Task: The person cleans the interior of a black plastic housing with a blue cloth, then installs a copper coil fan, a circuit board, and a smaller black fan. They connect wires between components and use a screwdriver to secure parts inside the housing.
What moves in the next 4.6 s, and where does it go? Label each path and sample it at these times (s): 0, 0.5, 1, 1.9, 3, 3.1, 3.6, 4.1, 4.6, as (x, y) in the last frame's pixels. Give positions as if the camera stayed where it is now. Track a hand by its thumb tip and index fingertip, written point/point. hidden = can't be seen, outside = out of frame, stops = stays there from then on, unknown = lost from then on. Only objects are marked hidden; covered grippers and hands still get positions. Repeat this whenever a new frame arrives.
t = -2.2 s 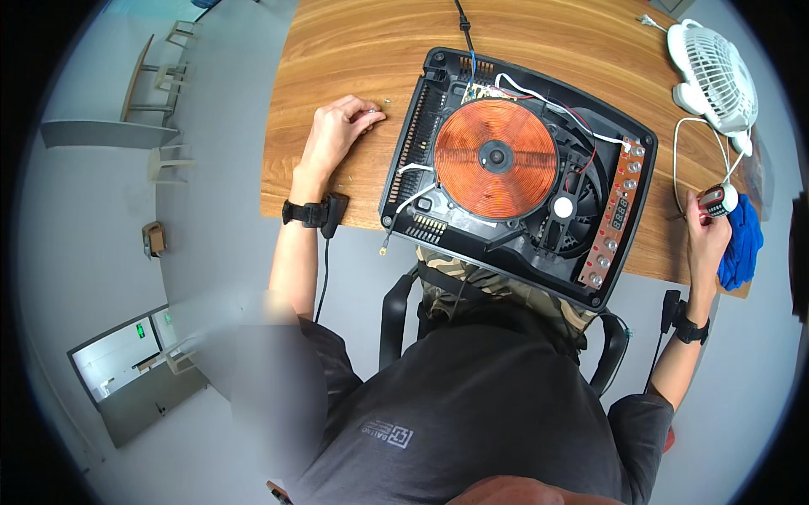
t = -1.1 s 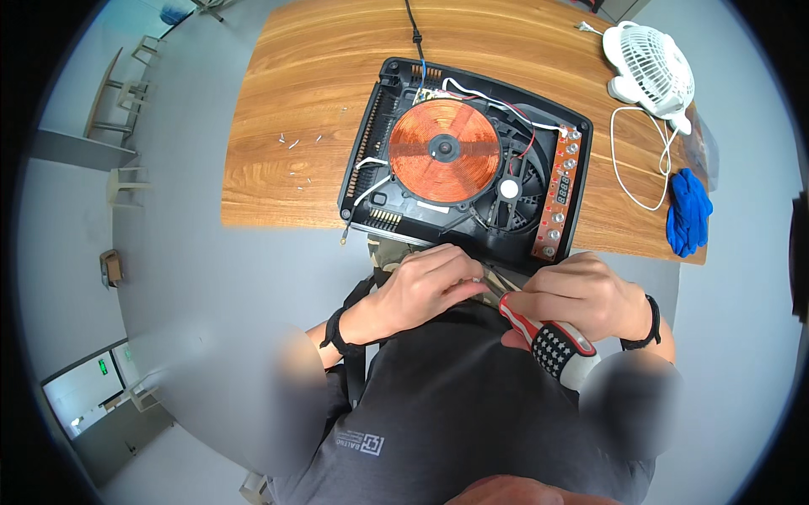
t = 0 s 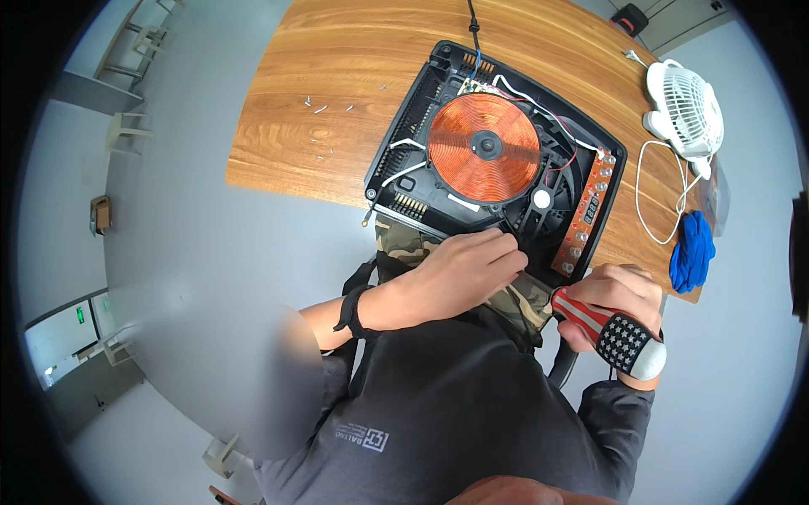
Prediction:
red, white and black screwdriver: (604, 332) (600, 336) (573, 277) (563, 144) (569, 183) (563, 179) (550, 175) (554, 187) (559, 188)
left hand: (511, 277)/(518, 267) (513, 285)/(513, 272) (503, 257)/(518, 239) (494, 198)/(488, 188) (493, 209)/(499, 198) (490, 205)/(497, 197) (490, 208)/(488, 194) (495, 215)/(497, 199) (513, 216)/(506, 195)
right hand: (549, 330)/(573, 300) (543, 339)/(568, 303) (529, 288)/(547, 247) (540, 172)/(544, 137) (547, 215)/(537, 156) (544, 213)/(534, 157) (528, 205)/(539, 163) (534, 214)/(555, 175) (534, 212)/(549, 172)

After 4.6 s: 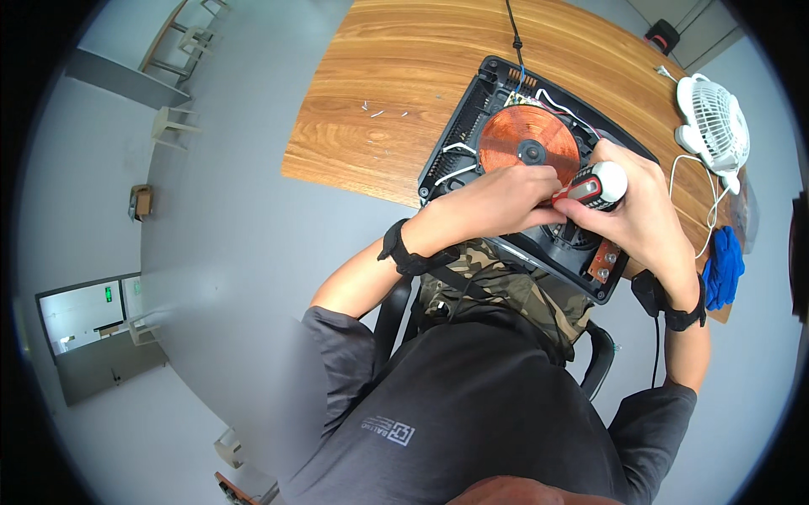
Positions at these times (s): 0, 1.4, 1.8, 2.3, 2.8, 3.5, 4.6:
red, white and black screwdriver: (594, 188) (576, 195) (587, 174) (578, 169) (586, 189) (577, 182) (582, 184)
left hand: (553, 219)/(547, 200) (543, 212)/(548, 179) (557, 201)/(558, 176) (559, 207)/(553, 175) (548, 210)/(542, 182) (548, 205)/(555, 180) (548, 206)/(553, 172)
right hand: (572, 210)/(585, 173) (555, 213)/(566, 168) (567, 187)/(588, 158) (558, 184)/(579, 153) (569, 204)/(590, 166) (561, 193)/(584, 167) (562, 205)/(582, 168)

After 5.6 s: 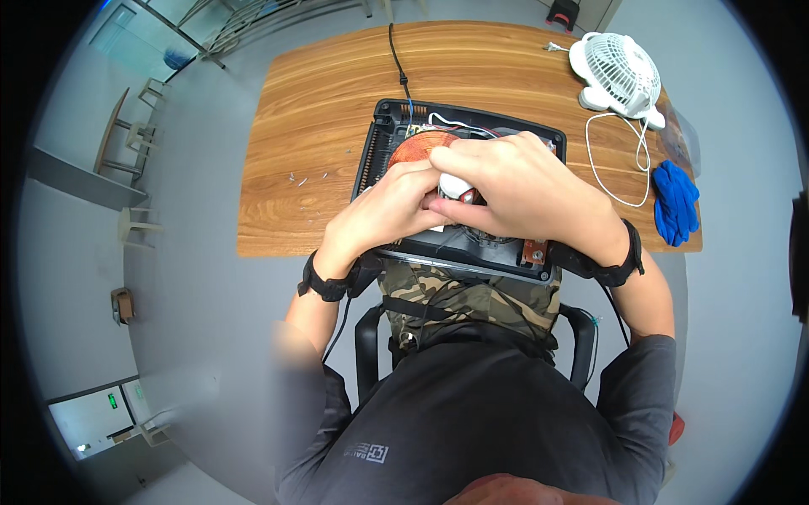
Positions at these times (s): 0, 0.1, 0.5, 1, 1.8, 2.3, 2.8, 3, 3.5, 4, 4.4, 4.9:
red, white and black screwdriver: (455, 188) (456, 181) (463, 195) (490, 171) (496, 158) (499, 143) (497, 137) (509, 123) (526, 115) (507, 117) (496, 114) (498, 118)
small silver screw: (325, 174) (325, 174) hidden hidden hidden hidden hidden (445, 181) (447, 178) hidden hidden hidden
left hand: (450, 212)/(451, 186) (447, 210)/(448, 186) (453, 219)/(447, 200) (321, 165)/(320, 158) (326, 174)/(321, 174) (368, 167)/(364, 163) (433, 185)/(432, 176) (436, 179)/(437, 166) (439, 182)/(444, 170) (335, 167)/(332, 164) (330, 180)/(328, 176) (334, 183)/(333, 173)
right hand: (444, 205)/(455, 174) (441, 201)/(454, 169) (443, 225)/(459, 188) (459, 200)/(476, 179) (466, 186)/(487, 166) (469, 167)/(493, 149) (467, 157)/(494, 142) (477, 142)/(501, 134) (490, 122)/(509, 126) (475, 128)/(500, 126) (468, 128)/(490, 122) (470, 128)/(494, 125)

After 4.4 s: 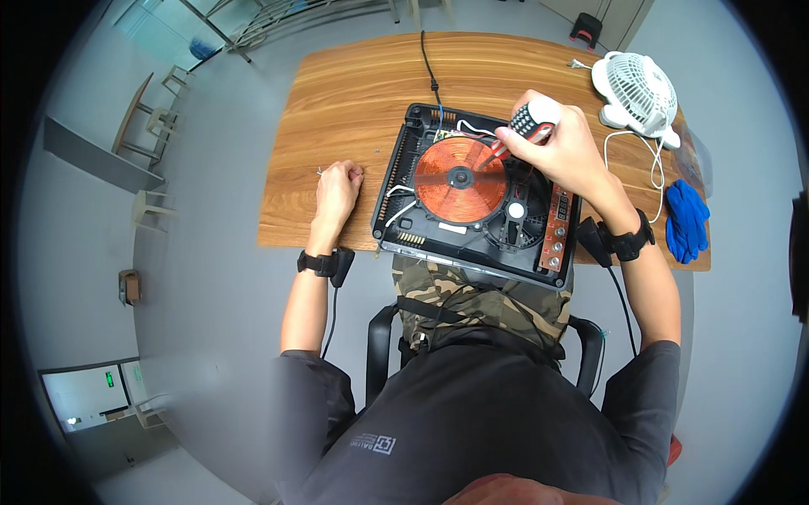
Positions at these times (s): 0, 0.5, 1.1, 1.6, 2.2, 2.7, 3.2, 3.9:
red, white and black screwdriver: (527, 125) (529, 128) (523, 131) (526, 115) (530, 117) (534, 120) (537, 116) (546, 112)
small silver screw: (319, 170) (319, 170) (319, 170) (319, 170) (320, 169) hidden hidden (460, 178)
left hand: (358, 176)/(356, 173) (361, 180)/(361, 170) (320, 203)/(318, 197) (316, 190)/(314, 186) (314, 175)/(313, 170) (322, 171)/(316, 172) (351, 159)/(350, 154) (447, 179)/(453, 172)
right hand: (501, 135)/(520, 132) (503, 136)/(524, 135) (495, 139)/(519, 139) (499, 121)/(522, 122) (507, 122)/(526, 124) stops

